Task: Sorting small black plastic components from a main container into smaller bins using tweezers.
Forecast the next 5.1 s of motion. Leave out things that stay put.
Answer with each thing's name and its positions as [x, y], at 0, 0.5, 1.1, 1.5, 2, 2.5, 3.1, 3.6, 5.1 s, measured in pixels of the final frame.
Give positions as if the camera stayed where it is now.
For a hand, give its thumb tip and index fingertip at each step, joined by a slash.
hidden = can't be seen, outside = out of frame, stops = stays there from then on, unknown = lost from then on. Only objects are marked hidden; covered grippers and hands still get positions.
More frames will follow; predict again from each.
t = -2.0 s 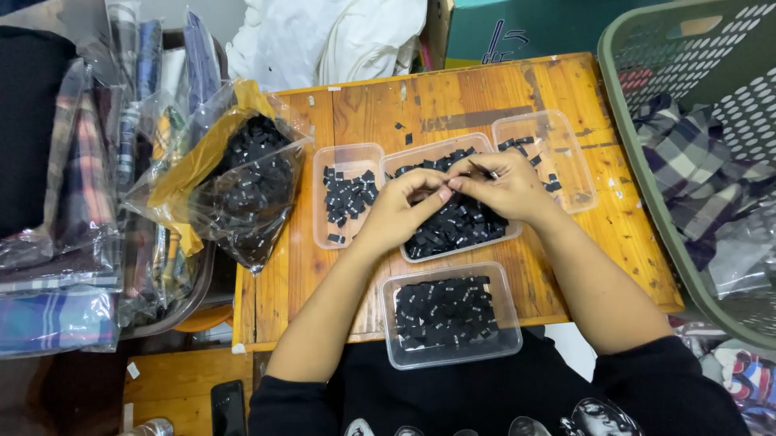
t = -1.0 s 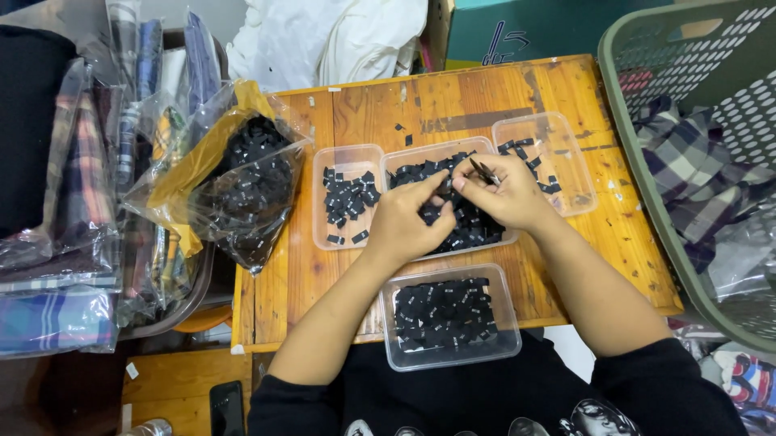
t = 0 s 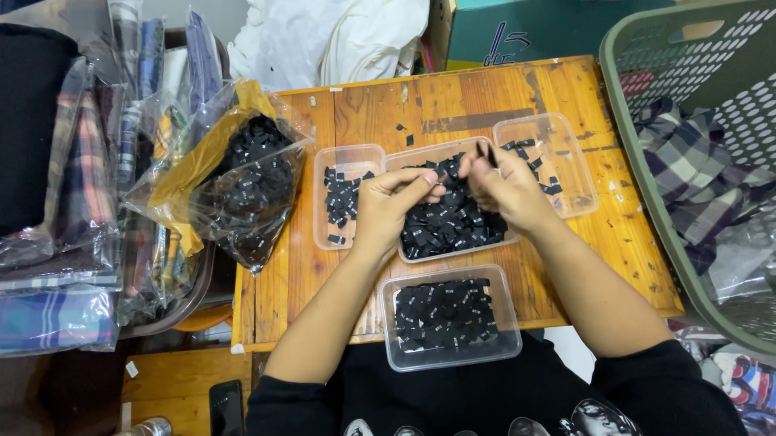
black tweezer-style thread snips: [487, 155] [454, 182] [449, 181] [449, 181] [450, 180] [449, 180] [482, 165] stops
left hand: [434, 173]/[436, 166] [434, 175]/[434, 167] [434, 175]/[432, 167] [436, 175]/[434, 166] [435, 176]/[433, 167] [435, 175]/[433, 166] [436, 181]/[439, 174] [434, 178]/[431, 170] [445, 189]/[446, 186]
right hand: [479, 159]/[463, 173] [462, 167]/[453, 202] [456, 167]/[453, 203] [458, 167]/[454, 203] [457, 166]/[456, 203] [456, 167]/[454, 204] [457, 172]/[449, 168] [451, 180]/[450, 176] [452, 181]/[451, 173]

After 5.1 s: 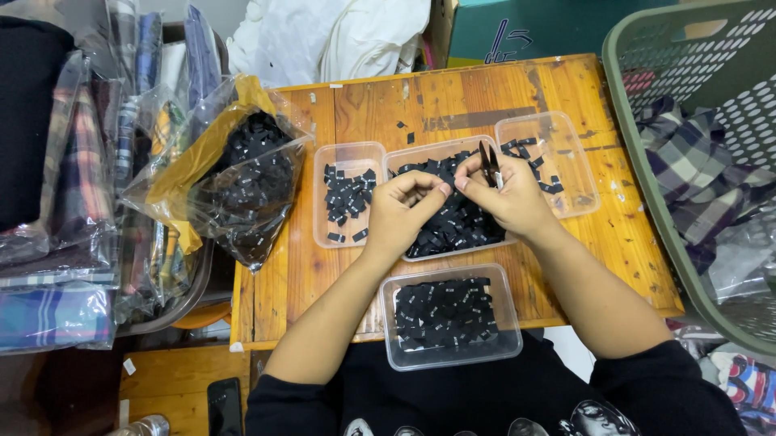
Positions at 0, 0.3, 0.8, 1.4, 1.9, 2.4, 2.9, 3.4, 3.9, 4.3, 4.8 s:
black tweezer-style thread snips: [490, 165] [489, 165] [462, 185] [451, 182] [451, 181] [451, 180] [451, 180] [451, 181] [458, 179] [488, 167] [508, 151]
small black tag: [446, 182] [447, 180] [438, 174] [443, 176] [442, 176] [443, 176] [442, 175] [443, 176] [436, 175] [448, 184] [479, 163]
left hand: [448, 188]/[448, 185] [450, 183]/[446, 178] [433, 173]/[432, 167] [440, 176]/[435, 167] [440, 175]/[436, 166] [441, 175]/[437, 165] [440, 176]/[436, 165] [440, 177]/[436, 166] [434, 174]/[436, 165] [447, 183]/[444, 174] [437, 174]/[436, 168]
right hand: [454, 180]/[453, 172] [456, 176]/[456, 169] [469, 164]/[451, 206] [461, 165]/[452, 208] [463, 164]/[453, 208] [463, 165]/[453, 209] [461, 166]/[454, 209] [463, 164]/[455, 209] [470, 161]/[455, 206] [448, 178]/[453, 170] [475, 165]/[476, 158]

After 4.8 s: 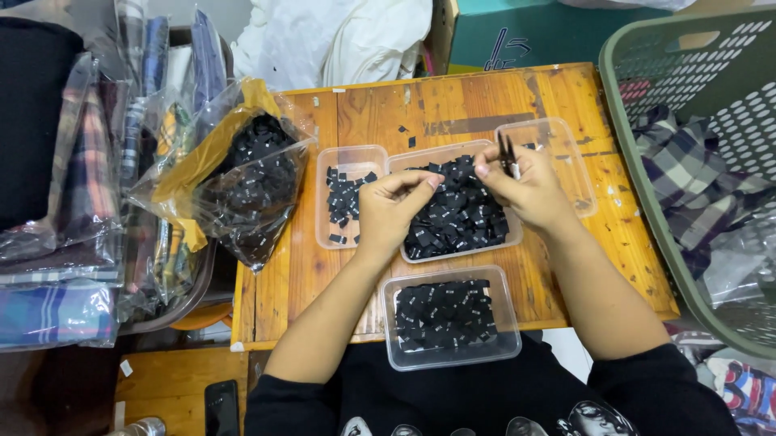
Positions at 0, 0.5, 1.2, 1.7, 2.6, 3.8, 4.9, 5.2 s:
black tweezer-style thread snips: [508, 155] [521, 149] [502, 177] [484, 182] [495, 174] [457, 192] stops
small black tag: hidden hidden hidden hidden [459, 184] [441, 186] stops
left hand: [439, 176]/[438, 170] [417, 168]/[430, 177] [431, 216]/[436, 202] [439, 215]/[439, 204] [448, 222]/[450, 185] [438, 186]/[439, 182] stops
right hand: [476, 168]/[477, 162] [489, 161]/[487, 157] [473, 183]/[471, 180] [466, 191]/[458, 183] [465, 184]/[464, 181] [459, 173]/[460, 217] stops

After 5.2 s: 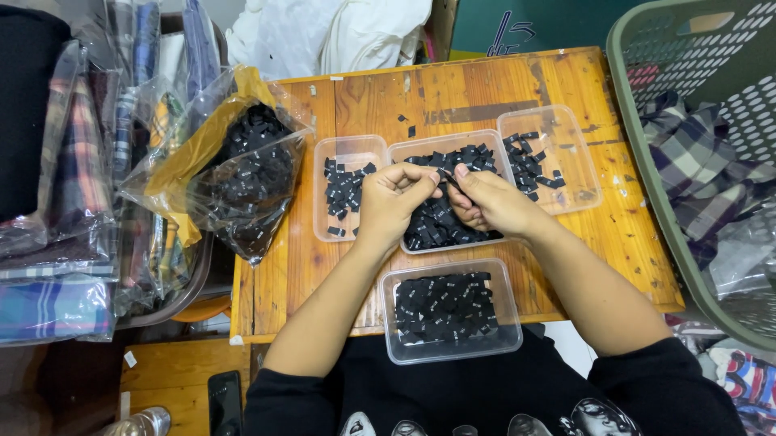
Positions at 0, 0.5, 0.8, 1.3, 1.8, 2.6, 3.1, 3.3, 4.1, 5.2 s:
black tweezer-style thread snips: [453, 182] [453, 182] [450, 179] [477, 172] [487, 158] [460, 177] [453, 177] stops
right hand: [457, 162]/[464, 207] [457, 161]/[465, 206] [457, 162]/[465, 207] [439, 190]/[441, 175] [459, 169]/[454, 167] [467, 158]/[455, 196] [459, 161]/[456, 202] [460, 160]/[458, 201] stops

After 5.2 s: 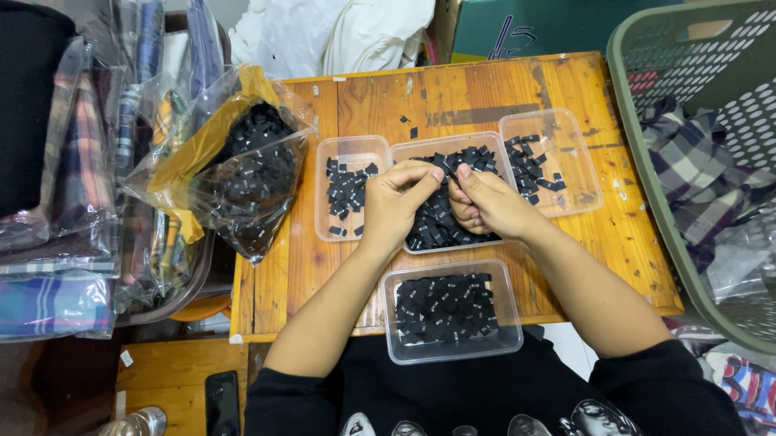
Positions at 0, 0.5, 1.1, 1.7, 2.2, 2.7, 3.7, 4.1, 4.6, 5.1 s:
black tweezer-style thread snips: [453, 176] [455, 177] [458, 175] [485, 152] [487, 153] [497, 151] [490, 163] [492, 162] [485, 184] [459, 181]
left hand: [442, 172]/[443, 171] [446, 178]/[445, 174] [443, 178]/[445, 178] [435, 176]/[440, 176] [360, 169]/[360, 168] [420, 210]/[417, 193] [438, 191]/[443, 186] [448, 187]/[446, 177] [440, 177]/[439, 174] [436, 176]/[436, 172]
right hand: [461, 162]/[465, 202] [461, 160]/[465, 202] [465, 156]/[467, 198] [479, 153]/[460, 173] [477, 154]/[462, 177] [483, 151]/[470, 175] [459, 170]/[456, 167] [461, 168]/[457, 167] [490, 152]/[458, 188] [465, 163]/[460, 206]

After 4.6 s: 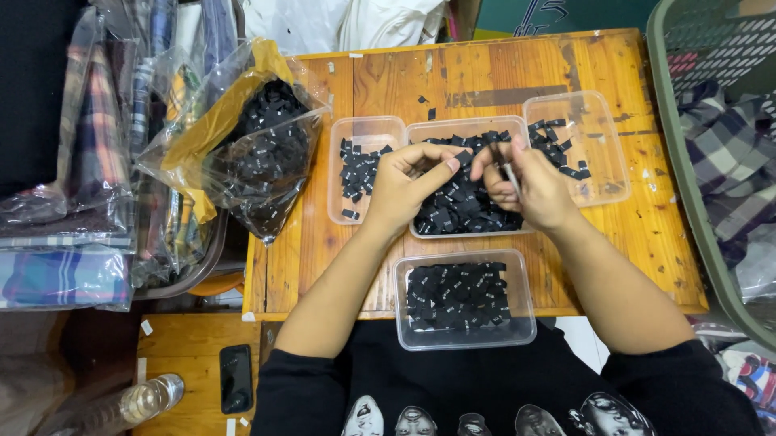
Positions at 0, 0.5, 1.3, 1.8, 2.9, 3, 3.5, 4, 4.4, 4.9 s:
black tweezer-style thread snips: [507, 170] [479, 165] stops
right hand: [514, 135]/[477, 172] [486, 147]/[479, 192] [482, 148]/[484, 192] stops

